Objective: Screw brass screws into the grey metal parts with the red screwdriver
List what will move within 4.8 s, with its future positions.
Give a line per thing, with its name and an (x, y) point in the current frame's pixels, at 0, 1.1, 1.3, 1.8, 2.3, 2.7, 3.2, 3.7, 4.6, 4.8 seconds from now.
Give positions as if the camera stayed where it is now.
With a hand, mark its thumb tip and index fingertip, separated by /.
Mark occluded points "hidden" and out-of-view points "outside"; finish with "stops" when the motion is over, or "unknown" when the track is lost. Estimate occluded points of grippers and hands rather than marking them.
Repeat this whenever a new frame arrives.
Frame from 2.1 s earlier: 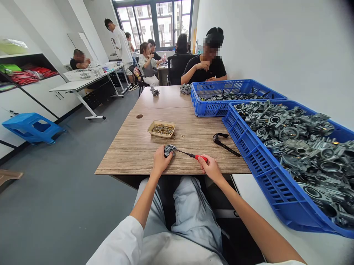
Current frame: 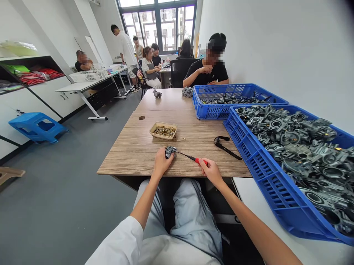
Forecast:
left hand: (172, 153)/(169, 152) (177, 154)/(171, 144) (168, 142)/(166, 137) (162, 131)/(161, 131) (161, 129)/(160, 129) (161, 130)/(160, 129) (161, 130)/(160, 129) (160, 131)/(162, 131) (167, 130)/(169, 130) (173, 141)/(174, 141)

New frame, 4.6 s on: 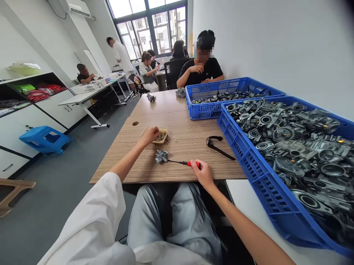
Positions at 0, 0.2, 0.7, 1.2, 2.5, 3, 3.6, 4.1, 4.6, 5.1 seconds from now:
left hand: (158, 134)/(160, 134) (163, 145)/(165, 144) (164, 154)/(168, 153) (164, 154)/(167, 155) (166, 158)/(166, 150) (163, 157)/(162, 148) stops
right hand: (191, 160)/(194, 170) (192, 160)/(195, 170) (191, 160)/(196, 170) (191, 160)/(196, 170) (195, 157)/(196, 166) (189, 165)/(191, 163) (189, 167)/(190, 163) stops

